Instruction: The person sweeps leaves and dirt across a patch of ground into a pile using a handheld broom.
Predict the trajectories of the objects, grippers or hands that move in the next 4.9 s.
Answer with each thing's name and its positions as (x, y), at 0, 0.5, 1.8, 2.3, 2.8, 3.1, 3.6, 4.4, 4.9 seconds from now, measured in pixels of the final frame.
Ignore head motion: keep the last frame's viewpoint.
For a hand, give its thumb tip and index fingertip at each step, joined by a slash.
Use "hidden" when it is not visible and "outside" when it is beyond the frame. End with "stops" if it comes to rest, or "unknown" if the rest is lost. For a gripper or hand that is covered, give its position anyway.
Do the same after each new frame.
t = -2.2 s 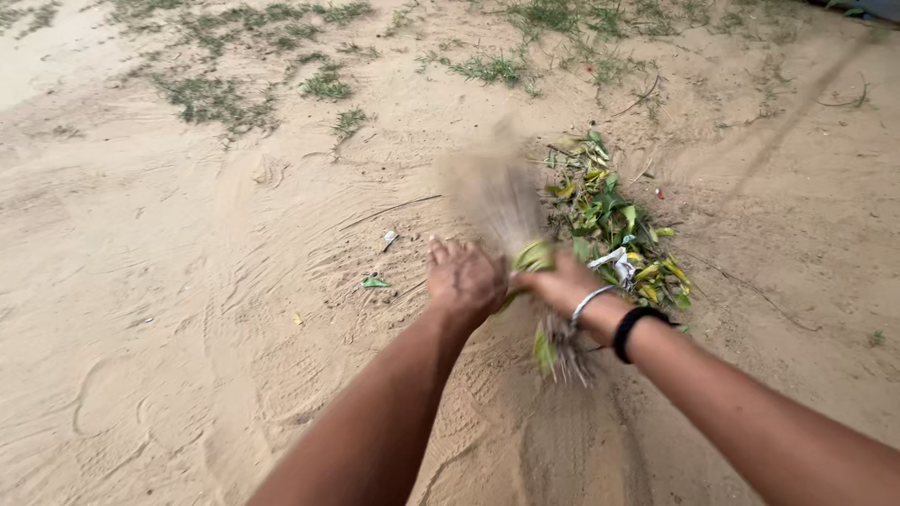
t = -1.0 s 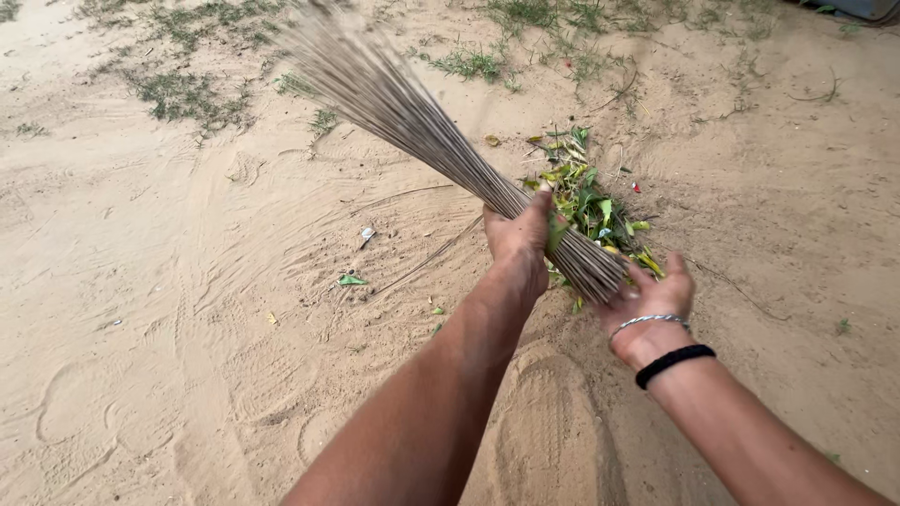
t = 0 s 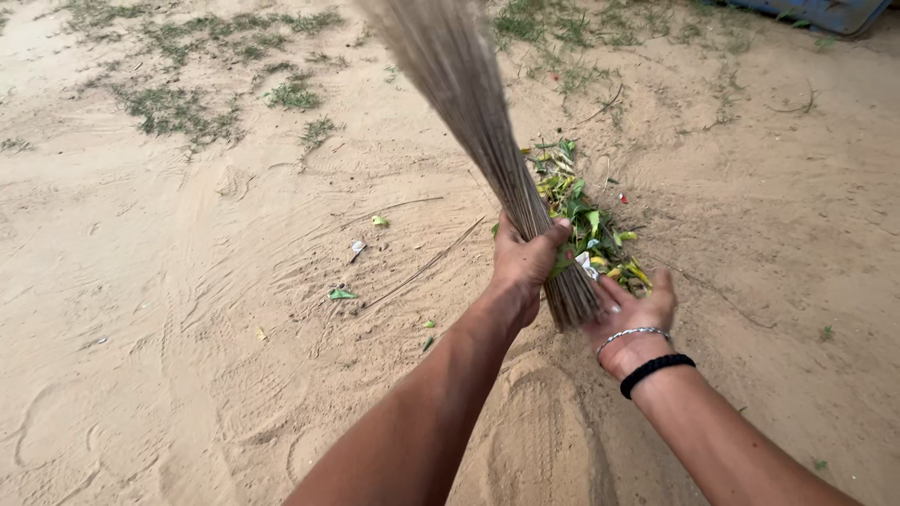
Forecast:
stick hand broom: (492, 148) (451, 131) (571, 114) (591, 161) (366, 264) (482, 268) (406, 218) (431, 243) (503, 231)
pile of leaves and litter: (584, 225) (584, 225) (584, 225) (584, 225) (584, 225) (564, 227) (563, 218) stops
left hand: (570, 227)/(536, 205) (533, 192)/(499, 176) (583, 143)/(556, 134) (548, 268)/(512, 234) (386, 271)/(371, 273) (480, 305)/(469, 308) (397, 229)/(404, 256) (431, 276)/(421, 276) (517, 235)/(523, 261)
right hand: (669, 268)/(594, 276) (687, 251)/(613, 254) (554, 189)/(577, 153) (582, 168)/(579, 186) (608, 246)/(589, 264) (610, 253)/(589, 270) (606, 268)/(590, 284) (595, 262)/(581, 279) (514, 292)/(512, 288)

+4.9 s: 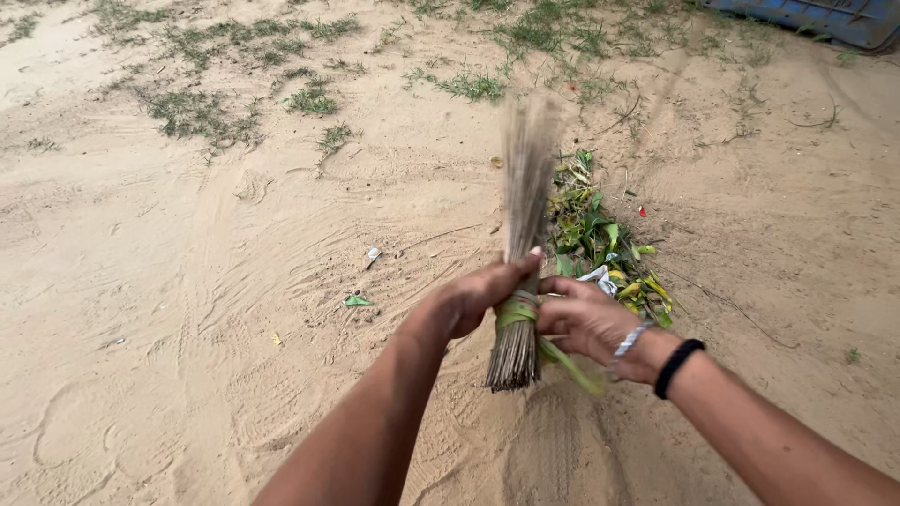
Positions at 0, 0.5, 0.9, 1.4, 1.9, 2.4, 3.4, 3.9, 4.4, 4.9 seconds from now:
stick hand broom: (523, 246) (573, 300) (673, 297) (667, 330) (729, 340) (807, 326) (628, 238) (623, 243) (623, 314) (467, 266)
pile of leaves and litter: (598, 242) (598, 242) (600, 273) (590, 250) (599, 253) (599, 253) (583, 247) (575, 252) (633, 274) (590, 247)
left hand: (537, 250)/(542, 275) (572, 308)/(550, 326) (511, 329)/(483, 335) (508, 305)/(475, 272) (507, 310)/(469, 280) (487, 304)/(456, 261) (489, 291)/(470, 260) (468, 258)/(436, 245) (478, 259)/(443, 240) (444, 218)/(404, 214)
right hand: (535, 308)/(531, 304) (598, 367)/(610, 336) (703, 368)/(731, 360) (672, 390)/(696, 368) (714, 390)/(741, 368) (743, 364)/(776, 352) (645, 290)/(660, 257) (615, 299)/(630, 289) (634, 363)/(663, 340) (473, 307)/(493, 301)

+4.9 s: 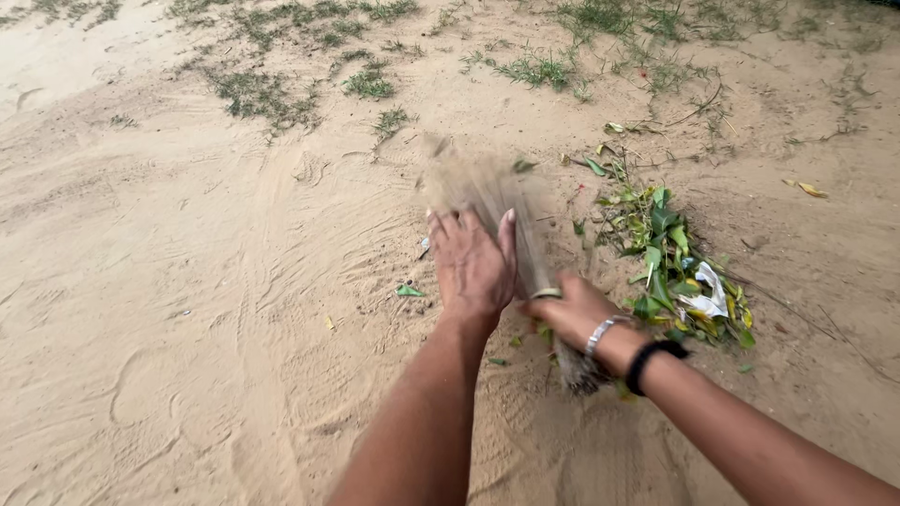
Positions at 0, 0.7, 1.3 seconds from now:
stick hand broom: (527, 264) (546, 236) (729, 278)
left hand: (510, 213)/(465, 206) (492, 236)/(452, 248) (555, 253)/(512, 250)
right hand: (532, 309)/(552, 304) (537, 264)/(546, 261) (728, 293)/(717, 317)

